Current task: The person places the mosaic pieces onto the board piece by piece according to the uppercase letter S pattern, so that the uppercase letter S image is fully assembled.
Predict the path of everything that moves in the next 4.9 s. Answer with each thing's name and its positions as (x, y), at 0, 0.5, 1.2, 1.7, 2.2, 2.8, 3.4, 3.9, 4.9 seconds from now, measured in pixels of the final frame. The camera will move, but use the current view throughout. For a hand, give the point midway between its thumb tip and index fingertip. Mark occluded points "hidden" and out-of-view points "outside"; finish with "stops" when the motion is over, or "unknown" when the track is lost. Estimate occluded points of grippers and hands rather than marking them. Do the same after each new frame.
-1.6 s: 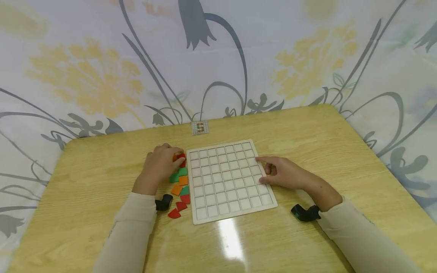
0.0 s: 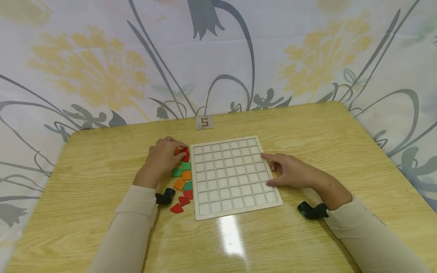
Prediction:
red quarter-circle mosaic piece: (186, 151) (185, 151) (185, 150) (185, 150) (189, 143) (191, 133) (204, 128) (231, 126) (235, 146)
left hand: (190, 151) (189, 152) (189, 151) (189, 151) (193, 143) (194, 135) (208, 125) (234, 125) (238, 146)

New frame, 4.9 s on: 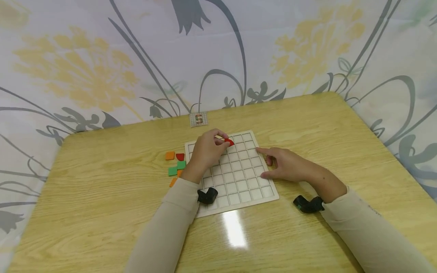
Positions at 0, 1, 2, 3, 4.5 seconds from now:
left hand: (232, 142) (232, 147) (231, 147) (232, 147) (183, 136)

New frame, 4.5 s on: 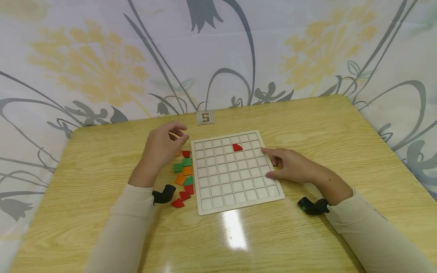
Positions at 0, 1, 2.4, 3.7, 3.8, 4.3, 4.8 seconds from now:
orange square mosaic piece: (178, 154) (178, 154) (177, 153) (186, 140) (192, 138) (223, 137) (232, 138)
left hand: (191, 133) (181, 149) (181, 154) (191, 140) (197, 140) (227, 139) (236, 140)

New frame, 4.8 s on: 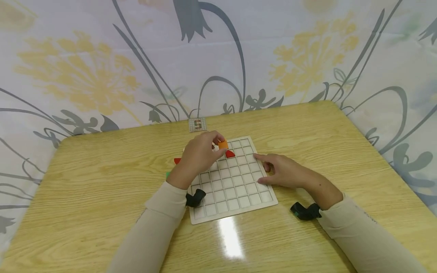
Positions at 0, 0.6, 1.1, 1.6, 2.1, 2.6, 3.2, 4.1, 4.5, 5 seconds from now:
orange square mosaic piece: (223, 145) (219, 153) stops
left hand: (228, 147) (224, 154) stops

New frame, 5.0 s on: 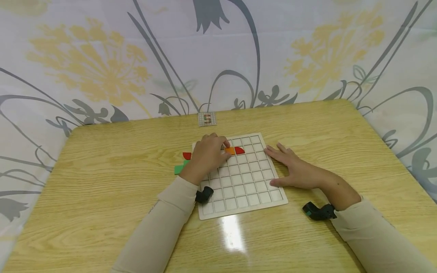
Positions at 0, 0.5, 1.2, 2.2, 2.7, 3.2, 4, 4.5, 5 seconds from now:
left hand: (232, 152) (232, 150) (207, 144) (190, 154) (191, 155) stops

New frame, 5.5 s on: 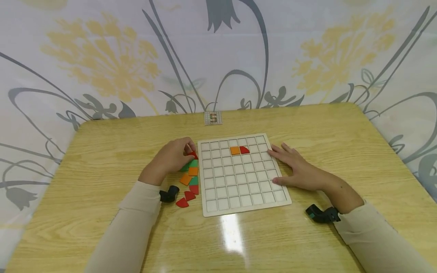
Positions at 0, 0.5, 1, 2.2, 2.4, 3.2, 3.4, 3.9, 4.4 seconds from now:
red quarter-circle mosaic piece: (194, 154) (193, 153) (195, 150) (222, 154) stops
left hand: (197, 155) (196, 153) (198, 149) (227, 151) (230, 147) (229, 150) stops

